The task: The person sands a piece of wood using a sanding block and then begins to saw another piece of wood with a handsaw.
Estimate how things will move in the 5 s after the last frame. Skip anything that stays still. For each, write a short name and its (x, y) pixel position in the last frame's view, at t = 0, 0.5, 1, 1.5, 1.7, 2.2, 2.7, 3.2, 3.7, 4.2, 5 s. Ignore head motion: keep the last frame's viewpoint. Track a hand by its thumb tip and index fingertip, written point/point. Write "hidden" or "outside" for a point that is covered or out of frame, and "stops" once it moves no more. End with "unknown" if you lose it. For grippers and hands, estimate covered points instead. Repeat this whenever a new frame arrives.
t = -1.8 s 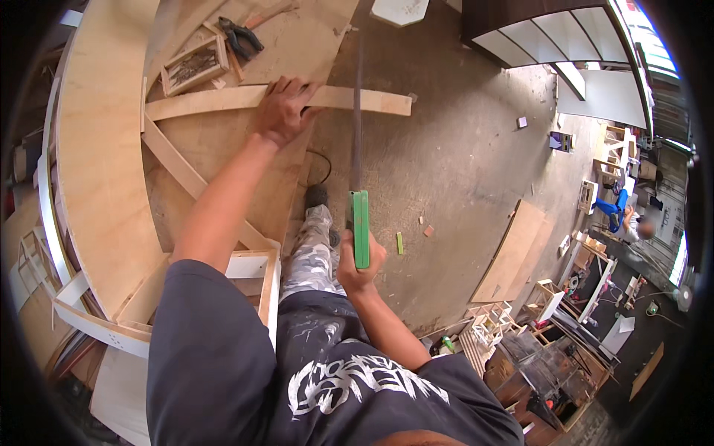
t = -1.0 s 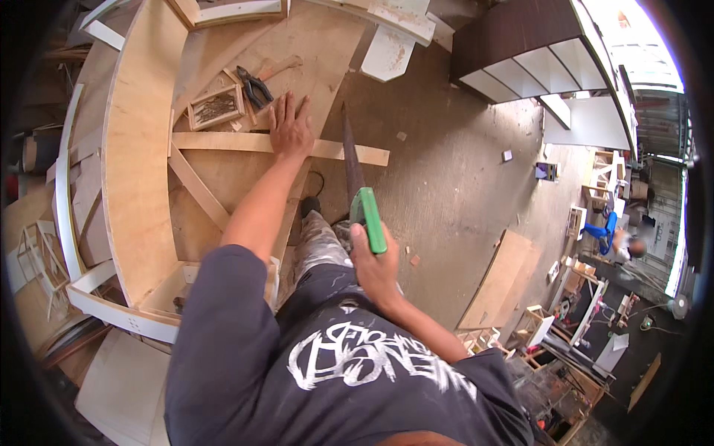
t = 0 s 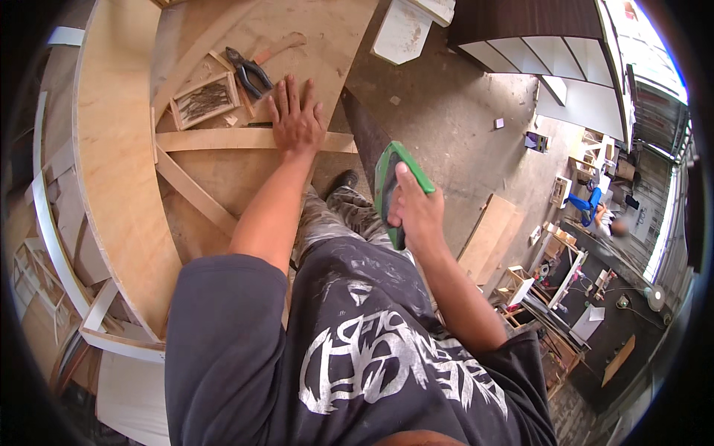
handsaw with green handle: (379, 162) (377, 164) (389, 183) (388, 179) (371, 146) (374, 156) (382, 174) (389, 179) (390, 183) (389, 183) (380, 176)
right hand: (400, 170)/(401, 197) (395, 181)/(398, 204) (408, 198)/(412, 217) (406, 194)/(408, 211) (385, 161)/(386, 176) (391, 175)/(393, 192) (399, 193)/(397, 211) (404, 194)/(402, 214) (405, 206)/(404, 226) (405, 205)/(397, 220) (390, 205)/(387, 224)

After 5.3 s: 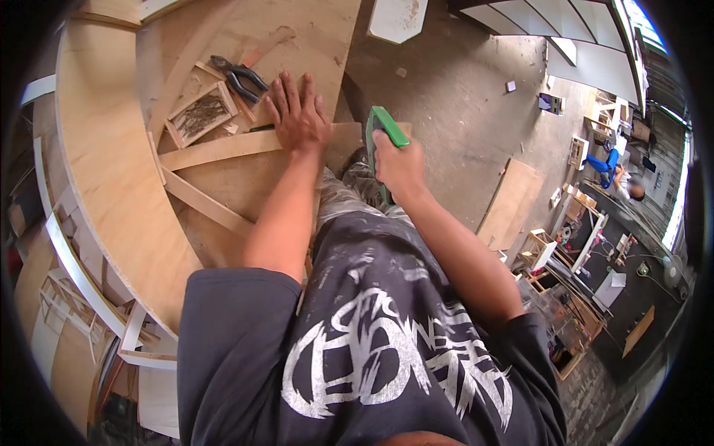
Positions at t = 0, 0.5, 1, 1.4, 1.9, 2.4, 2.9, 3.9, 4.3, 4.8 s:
handsaw with green handle: (373, 129) (376, 136) (384, 161) (380, 183) (422, 169) (480, 122) (535, 141) outside outside outside
long plywood strip: (274, 140) (274, 141) (273, 141) (263, 141) (261, 141) (254, 138) (250, 148) stops
left hand: (318, 97)/(307, 74) (317, 98)/(306, 75) (317, 97)/(306, 74) (316, 93)/(305, 71) (320, 98)/(303, 76) (326, 138)/(329, 118) (347, 143)/(334, 120) (378, 81)/(356, 83) (351, 167)/(337, 169) (311, 275)/(296, 285)
right hand: (382, 146)/(382, 161) (388, 159)/(388, 176) (396, 191)/(396, 211) (380, 194)/(384, 209) (424, 179)/(426, 192) (466, 157)/(470, 159) (525, 157)/(527, 146) outside (348, 42)/(328, 15) (303, 134)/(281, 107)

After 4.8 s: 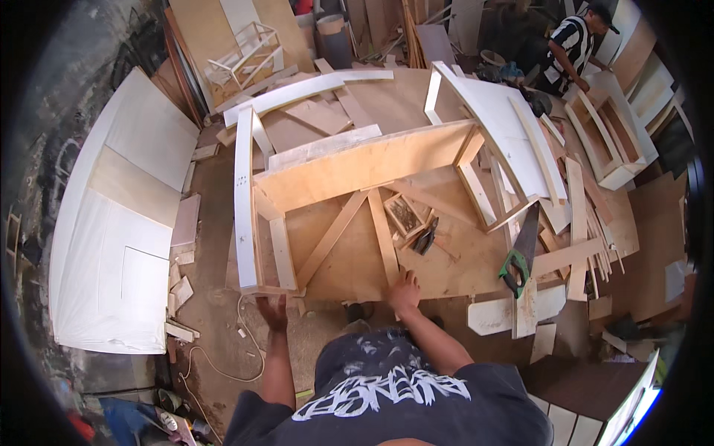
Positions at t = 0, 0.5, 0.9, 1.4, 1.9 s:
long plywood strip: (385, 240) (382, 243) (386, 255) (390, 284) (439, 345)
left hand: (283, 294)/(270, 282) (266, 286)/(265, 280) (257, 291)/(258, 282) (236, 272)/(242, 258) (259, 281)/(255, 272)
right hand: (386, 287)/(404, 269) (389, 290)/(404, 277) (396, 326)/(410, 314) (399, 353)/(411, 339) (435, 404)/(449, 386)

